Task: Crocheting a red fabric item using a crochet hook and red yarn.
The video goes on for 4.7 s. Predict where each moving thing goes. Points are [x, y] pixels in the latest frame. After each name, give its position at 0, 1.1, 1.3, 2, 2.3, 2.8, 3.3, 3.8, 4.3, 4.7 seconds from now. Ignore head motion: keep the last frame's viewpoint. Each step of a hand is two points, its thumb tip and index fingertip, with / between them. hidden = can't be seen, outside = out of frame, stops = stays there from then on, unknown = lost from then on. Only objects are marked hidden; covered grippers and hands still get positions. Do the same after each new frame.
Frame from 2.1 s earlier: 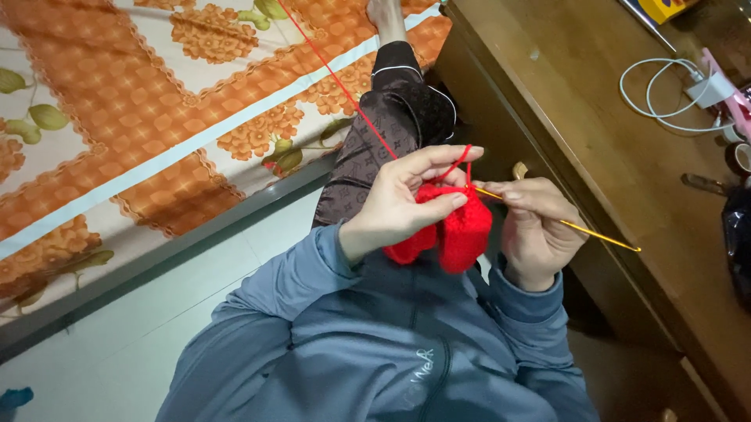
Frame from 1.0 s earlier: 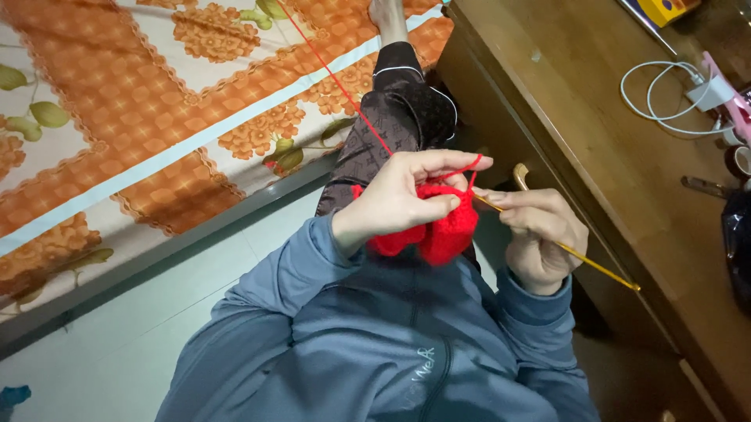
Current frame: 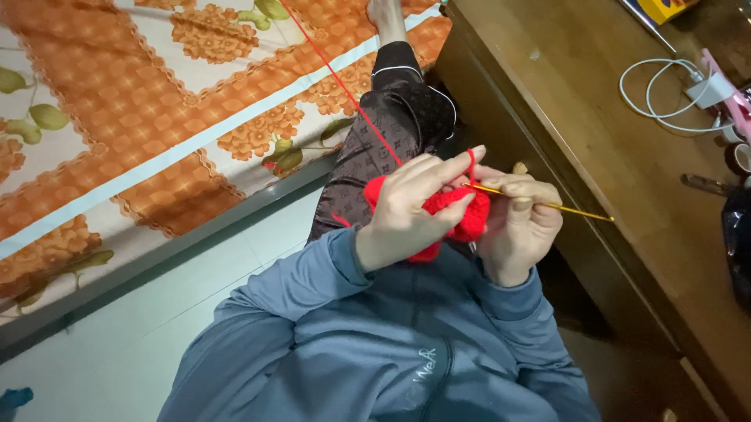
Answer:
gold crochet hook: [537, 202] [549, 197] [556, 197] [562, 211] [555, 227] [509, 250] [521, 255] [532, 200] [530, 208] [536, 204]
red crocheted piece with yarn: [437, 216] [447, 229] [446, 230] [447, 228] [445, 225] [445, 220] [449, 229] [441, 235] [444, 236] [453, 235]
left hand: [473, 192]/[475, 154] [465, 195]/[470, 154] [463, 193]/[468, 153] [460, 196]/[465, 156] [464, 192]/[468, 157] [469, 189]/[461, 148] [470, 192]/[471, 149] [470, 184]/[473, 154] [472, 184]/[480, 159] [469, 187]/[487, 171]
right hand: [525, 201]/[507, 196] [537, 190]/[524, 193] [538, 191]/[524, 193] [528, 198]/[518, 199] [512, 205]/[504, 203] [475, 204]/[483, 206] [485, 222]/[490, 226] [526, 197]/[514, 192] [501, 198]/[493, 190] [510, 195]/[494, 191]

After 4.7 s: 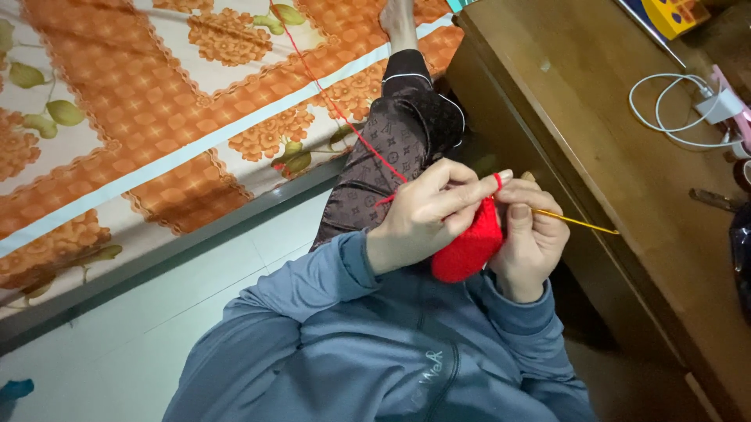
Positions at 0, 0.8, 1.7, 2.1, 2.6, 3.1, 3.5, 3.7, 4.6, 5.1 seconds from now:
gold crochet hook: [546, 213] [530, 217] [511, 202] [538, 218] [560, 229] [574, 229] [552, 203] [544, 210] [569, 209] [579, 213]
red crocheted piece with yarn: [462, 241] [459, 240] [455, 247] [454, 242] [448, 237] [440, 244] [441, 226] [429, 216] [453, 240] [452, 240]
left hand: [479, 194]/[498, 179] [484, 205]/[485, 188] [476, 196]/[482, 176] [491, 203]/[487, 154] [481, 200]/[490, 149] [472, 206]/[499, 158] [482, 197]/[492, 160] [483, 192]/[497, 166] [472, 201]/[481, 158] [473, 203]/[481, 158]
right hand: [520, 204]/[503, 199] [512, 205]/[509, 188] [515, 199]/[508, 185] [516, 213]/[513, 199] [519, 214]/[518, 209] [547, 224]/[525, 220] [537, 195]/[526, 202] [522, 203]/[507, 205] [544, 202]/[537, 199] [555, 200]/[546, 202]

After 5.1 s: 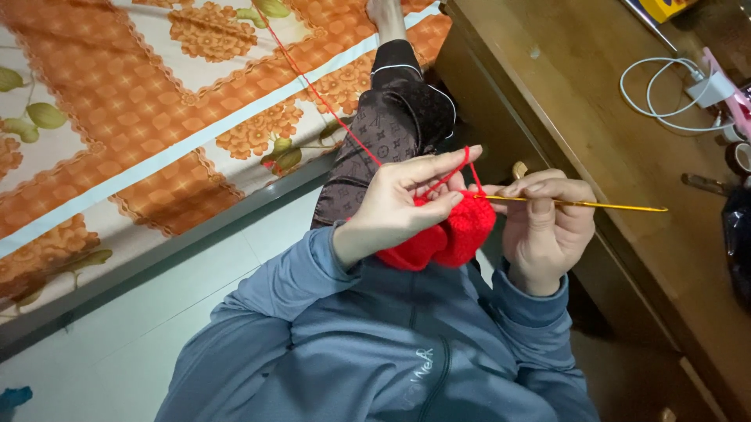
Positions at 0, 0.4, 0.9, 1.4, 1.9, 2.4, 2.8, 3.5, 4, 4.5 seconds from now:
gold crochet hook: [569, 203] [555, 228] [502, 233] [530, 255] [522, 213] [525, 211] [512, 183] [515, 186] [515, 194] [531, 214]
left hand: [462, 196]/[469, 149] [463, 190]/[471, 153] [470, 186]/[464, 137] [458, 186]/[464, 140] [469, 186]/[475, 153] [469, 186]/[471, 147] [468, 192]/[482, 189] [462, 199]/[483, 193] [461, 185]/[449, 126] [469, 194]/[453, 103]
right hand: [545, 191]/[536, 193] [515, 203]/[508, 200] [469, 194]/[477, 200] [497, 236]/[503, 230] [501, 206]/[496, 195] [502, 201]/[500, 193] [512, 182]/[503, 168] [504, 184]/[497, 165] [514, 194]/[510, 175] [498, 203]/[496, 198]

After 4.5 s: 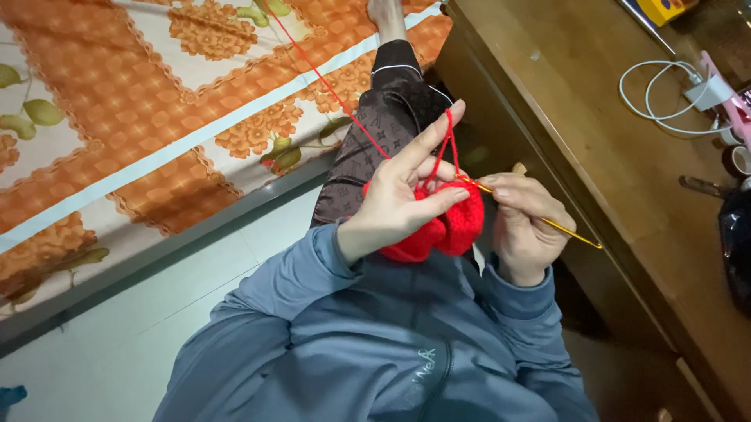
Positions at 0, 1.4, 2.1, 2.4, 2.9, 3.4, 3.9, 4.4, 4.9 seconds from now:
gold crochet hook: [530, 213] [531, 192] [551, 196] [559, 200] [552, 228] [538, 241] [535, 187] [549, 196] [544, 189]
left hand: [470, 193]/[455, 102] [476, 203]/[472, 128] [462, 191]/[464, 117] [457, 193]/[460, 127] [454, 193]/[461, 131] [450, 190]/[457, 131] [456, 193]/[457, 128] [457, 195]/[459, 131] [460, 200]/[462, 130]
right hand: [498, 203]/[496, 197] [528, 193]/[507, 190] [537, 191]/[523, 194] [541, 192]/[528, 193] [519, 210]/[509, 205] [492, 202]/[482, 212] [530, 180]/[520, 186] [534, 190]/[524, 193] [539, 182]/[532, 186]

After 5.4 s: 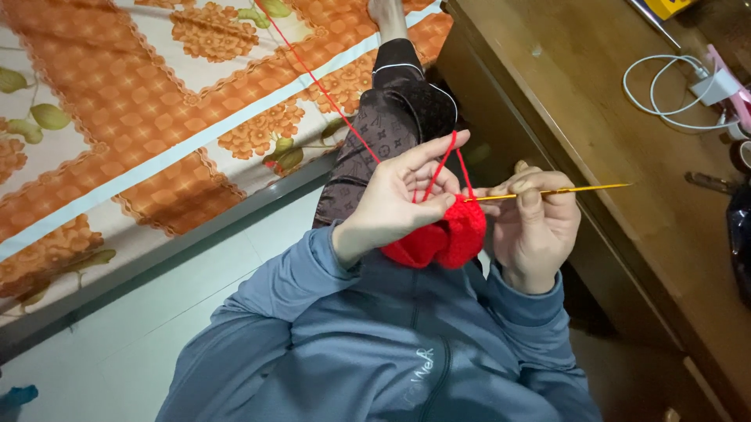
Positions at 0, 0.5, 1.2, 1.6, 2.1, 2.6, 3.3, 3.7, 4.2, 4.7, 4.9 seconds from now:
gold crochet hook: [546, 192] [558, 202] [556, 204] [558, 200] [557, 201] [555, 208] [536, 222] [526, 227] [519, 229] [526, 217] [525, 216]
red crocheted piece with yarn: [439, 234] [438, 236] [431, 233] [435, 231] [434, 231] [432, 229] [438, 222] [442, 217] [437, 210] [415, 207] [416, 207]
left hand: [456, 199]/[459, 133] [453, 200]/[457, 137] [454, 197]/[460, 141] [454, 197]/[462, 142] [454, 195]/[462, 141] [452, 190]/[459, 141] [454, 181]/[458, 140] [469, 189]/[471, 149] [475, 195]/[455, 131] [475, 260]/[499, 258] [472, 252]/[497, 249]
right hand: [538, 188]/[529, 191] [533, 192]/[524, 196] [532, 197]/[521, 198] [538, 193]/[523, 193] [532, 196]/[522, 195] [524, 197]/[512, 196] [493, 193]/[493, 196] [490, 188]/[490, 192] [494, 212]/[495, 206] [508, 241]/[516, 196] [517, 220]/[508, 206]

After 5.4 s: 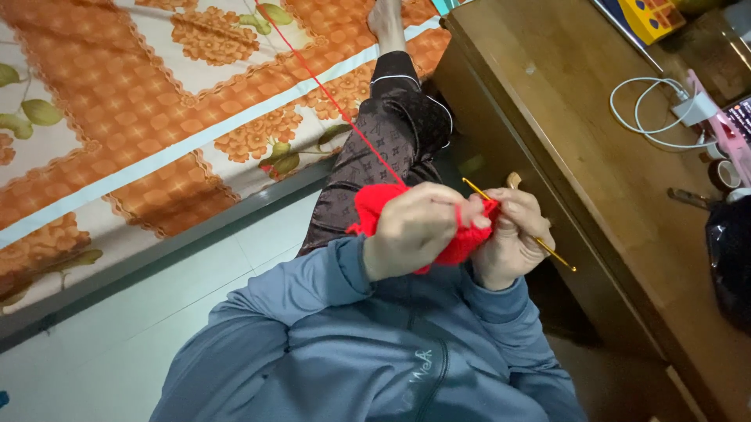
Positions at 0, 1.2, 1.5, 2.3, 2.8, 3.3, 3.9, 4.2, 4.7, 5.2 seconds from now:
gold crochet hook: [519, 224] [519, 224] [526, 230] [523, 206] [512, 215] [489, 177] [526, 211] [536, 218] [547, 214] [515, 198]
red crocheted piece with yarn: [422, 223] [432, 229] [420, 231] [430, 230] [416, 213] [428, 217] [423, 224] [426, 234] [420, 241] [404, 206]
left hand: [465, 231]/[469, 219] [470, 201]/[432, 94] [465, 198]/[434, 93] [458, 201]/[441, 117] [457, 201]/[472, 190] [455, 183]/[440, 130] [463, 200]/[440, 103] [460, 205]/[449, 112] [452, 207]/[460, 129] [466, 200]/[469, 134]
right hand: [507, 214]/[505, 205] [498, 219]/[491, 204] [499, 219]/[494, 207] [512, 202]/[499, 195] [490, 202]/[490, 190] [504, 181]/[499, 166] [501, 202]/[494, 195] [511, 210]/[493, 207] [537, 212]/[510, 212] [512, 194]/[494, 195]

